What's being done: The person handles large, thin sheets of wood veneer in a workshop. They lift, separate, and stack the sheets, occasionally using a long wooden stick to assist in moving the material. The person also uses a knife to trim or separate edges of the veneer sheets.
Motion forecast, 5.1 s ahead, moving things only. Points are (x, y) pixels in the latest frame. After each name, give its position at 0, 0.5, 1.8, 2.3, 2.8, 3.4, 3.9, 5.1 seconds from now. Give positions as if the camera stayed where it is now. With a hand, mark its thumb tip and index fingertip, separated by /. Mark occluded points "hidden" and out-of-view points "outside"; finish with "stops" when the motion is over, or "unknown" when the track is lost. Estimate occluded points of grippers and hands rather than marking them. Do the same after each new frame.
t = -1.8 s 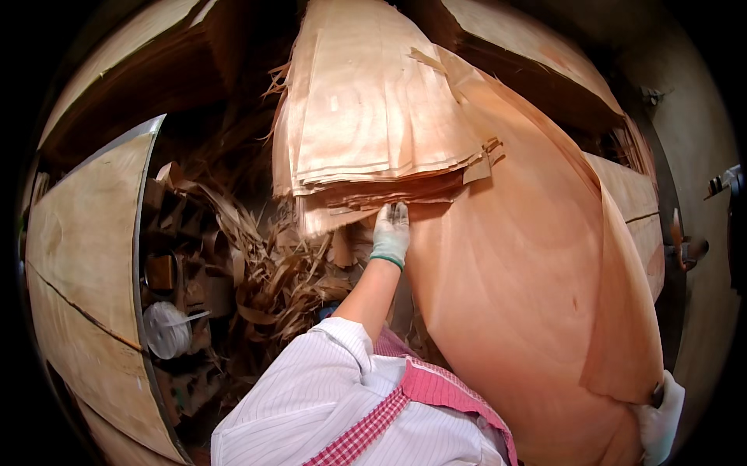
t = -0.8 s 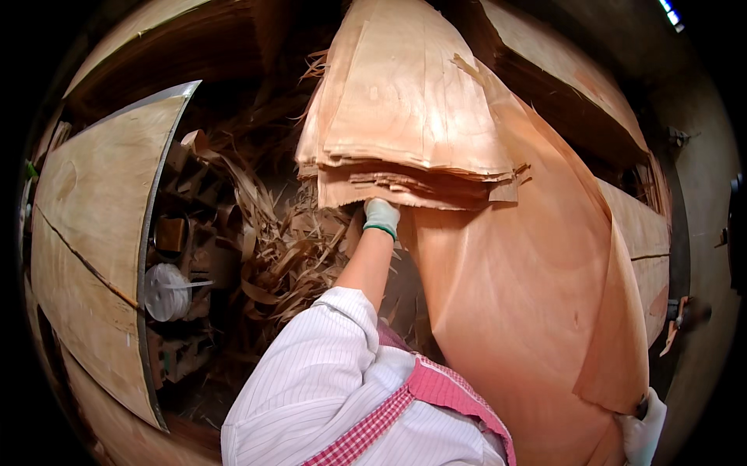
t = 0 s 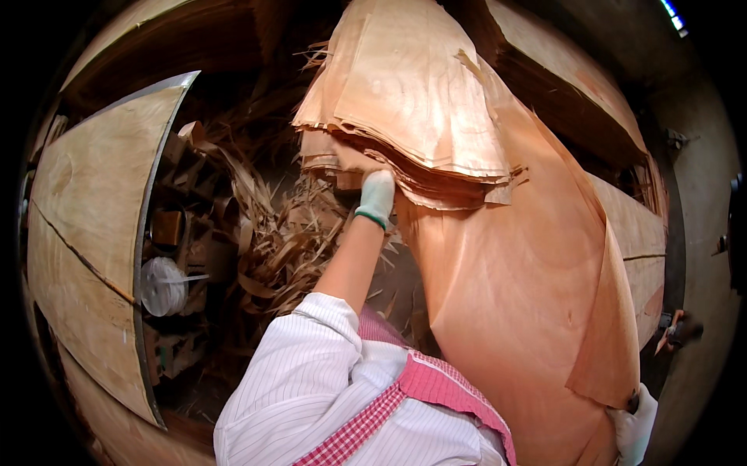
bundle of long reddish veneer sheets: (525, 262) (525, 267) (523, 268) (527, 270) (528, 250) (537, 250) (532, 247) (542, 329)
stack of narrow pale veneer sheets: (403, 93) (410, 93) (403, 97) (405, 90) (406, 86) (403, 91) (420, 81) (423, 93)
small dark knife: (633, 402) (629, 407) (627, 400) (625, 400) (621, 397) (624, 393) (623, 406) outside
left hand: (390, 178)/(391, 180) (402, 156)/(369, 139) (381, 173)/(391, 169) (384, 161)/(391, 164) (389, 130)/(385, 138) (383, 163)/(379, 159) (362, 134)/(350, 128) (480, 270)/(478, 244)
right hand: (623, 410)/(629, 393) (609, 413)/(620, 400) (607, 410)/(617, 397) (605, 410)/(617, 398) (609, 406)/(621, 388) (619, 404)/(625, 387) (609, 414)/(624, 410) outside

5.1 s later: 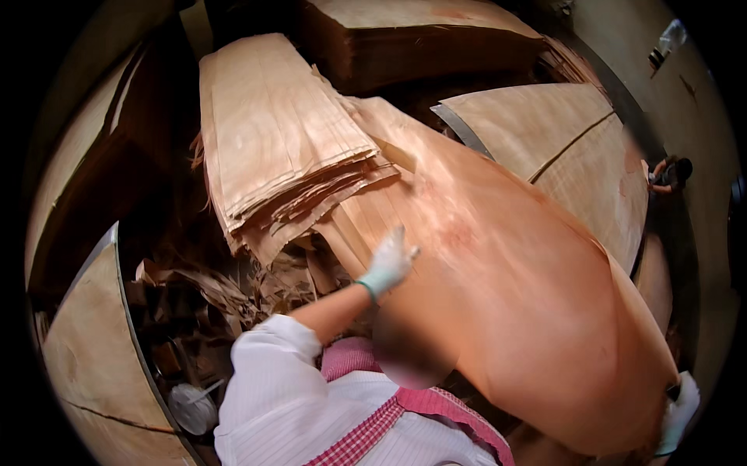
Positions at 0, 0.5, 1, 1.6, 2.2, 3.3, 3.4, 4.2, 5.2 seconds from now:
bundle of long reddish veneer sheets: (496, 268) (555, 260) (716, 334) (574, 192) (101, 272) (256, 107) (261, 113) (261, 152) (277, 144)
small dark knife: (673, 393) hidden hidden (572, 439) hidden (325, 175) (330, 176) (328, 159) hidden
left hand: (414, 248)/(399, 226) (511, 205)/(500, 203) (632, 42)/(643, 45) unknown

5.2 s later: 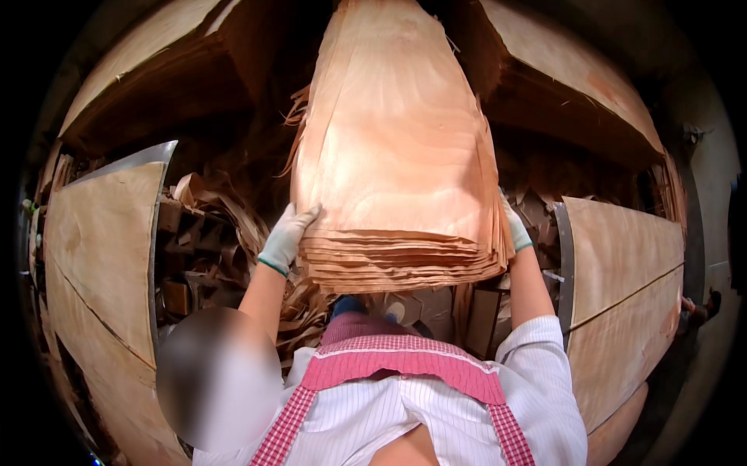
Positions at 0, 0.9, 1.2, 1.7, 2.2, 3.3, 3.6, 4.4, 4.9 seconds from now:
bundle of long reddish veneer sheets: (394, 151) (323, 52) stops
wide patched veneer sheet: (103, 274) (103, 274) (103, 274) (103, 274) (103, 274) (104, 304) (111, 282) (106, 267) (121, 236)
long wooden stick: (99, 317) (99, 317) (99, 317) (85, 310) (104, 358) (110, 362) (171, 390) (160, 396) (108, 234)
small dark knife: hidden (441, 219) (409, 191) hidden hidden (131, 385) (131, 318) (126, 327) (112, 230)
left hand: (317, 207)/(314, 205) (281, 287)/(267, 283) (177, 348)/(171, 353) (155, 346)/(151, 347) (167, 386)/(173, 390) (140, 412)/(140, 414) (178, 394)/(181, 395) (160, 385)/(164, 391) (137, 220)/(133, 222)
right hand: (498, 191)/(480, 193) (429, 221)/(430, 222) (385, 198)/(394, 187) unknown

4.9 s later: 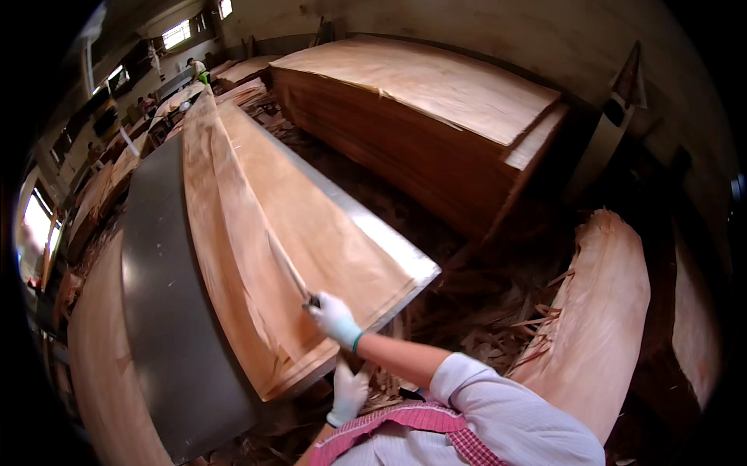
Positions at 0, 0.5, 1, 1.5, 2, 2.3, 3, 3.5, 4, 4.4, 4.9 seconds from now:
wide patched veneer sheet: (280, 245) (365, 150) (393, 123) (436, 104) (444, 99) (450, 110) (447, 123) (451, 133) (461, 131) (449, 133) (431, 112)
long wooden stick: (286, 266) (551, 175) (569, 132) (578, 111) hidden hidden hidden hidden hidden hidden hidden
small dark knife: (312, 301) (507, 118) (539, 97) (551, 83) (553, 85) (553, 85) (544, 94) (544, 101) (543, 103) (559, 113) (589, 118)
left hand: (372, 357)/(361, 346) (421, 300)/(414, 287) (412, 220)/(414, 207) (419, 175)/(413, 170) (471, 121)/(468, 118) (507, 117)/(498, 113) (493, 157)/(492, 159) (496, 159)/(496, 162) (490, 164)/(494, 169) (519, 144)/(513, 146) (520, 148)/(512, 147)
right hand: (312, 300)/(316, 299) (497, 125)/(493, 129) (533, 100)/(537, 105) (547, 86)/(551, 90) (549, 86)/(552, 88) (551, 86)/(554, 87) (545, 96)/(545, 93) (543, 101)/(542, 100) (544, 106)/(545, 106) (559, 114)/(558, 110) (589, 119)/(591, 118)

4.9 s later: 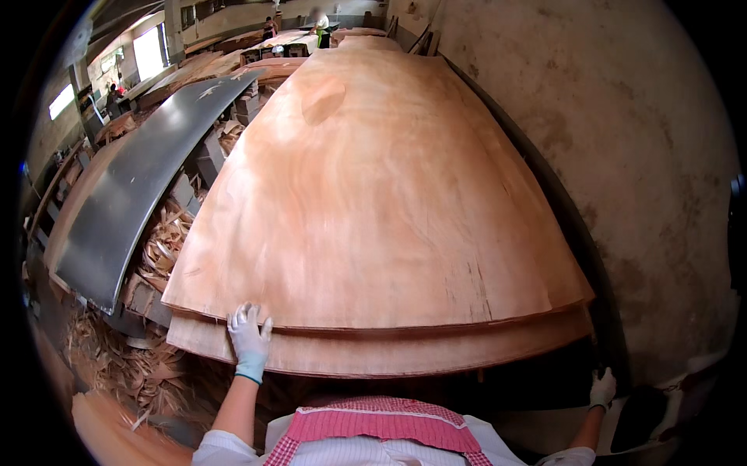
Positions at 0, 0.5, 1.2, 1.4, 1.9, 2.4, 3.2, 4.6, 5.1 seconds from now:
long wooden stick: hidden (526, 152) (234, 191) (158, 256) (118, 275) (80, 269) (72, 269) hidden hidden
small dark knife: (600, 367) (592, 269) (271, 293) (191, 356) (140, 319) (97, 295) hidden hidden hidden
left hand: (269, 322)/(255, 308) (271, 320)/(258, 306) (218, 356)/(227, 347) (180, 358)/(193, 362) (131, 365)/(133, 372) (96, 356)/(98, 361) (82, 390)/(85, 391) unknown
right hand: (596, 370)/(603, 370) (590, 276)/(598, 278) (275, 306)/(275, 307) (191, 356)/(198, 362) (137, 313)/(140, 321) (94, 293)/(97, 304) (67, 295)/(69, 295) unknown

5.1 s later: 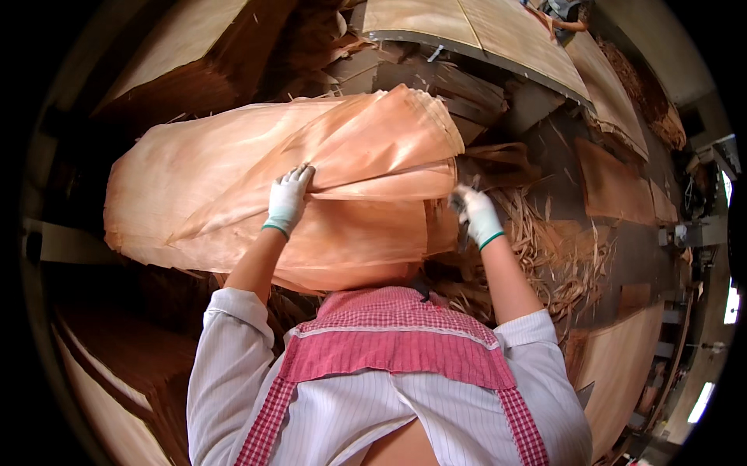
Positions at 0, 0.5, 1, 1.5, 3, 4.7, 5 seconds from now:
bundle of long reddish veneer sheets: (286, 169) (287, 157) (282, 161) (285, 164) (289, 161) (244, 165) (265, 160)
stack of narrow pale veneer sheets: (362, 239) (362, 239) (362, 239) (362, 239) (362, 239) (316, 215) (329, 206)
small dark knife: (459, 200) (429, 227) (423, 166) (434, 194) (444, 183) (431, 132) (446, 147)
left hand: (304, 192)/(311, 167) (309, 181)/(308, 165) (275, 140)/(275, 125) (312, 191)/(316, 157) (307, 186)/(306, 151) (291, 137)/(287, 116) (296, 176)/(301, 141)
right hand: (462, 184)/(457, 191) (416, 231)/(421, 228) (417, 131)/(410, 133) (434, 185)/(431, 191) (441, 172)/(439, 180) (427, 97)/(429, 100) (446, 114)/(442, 122)

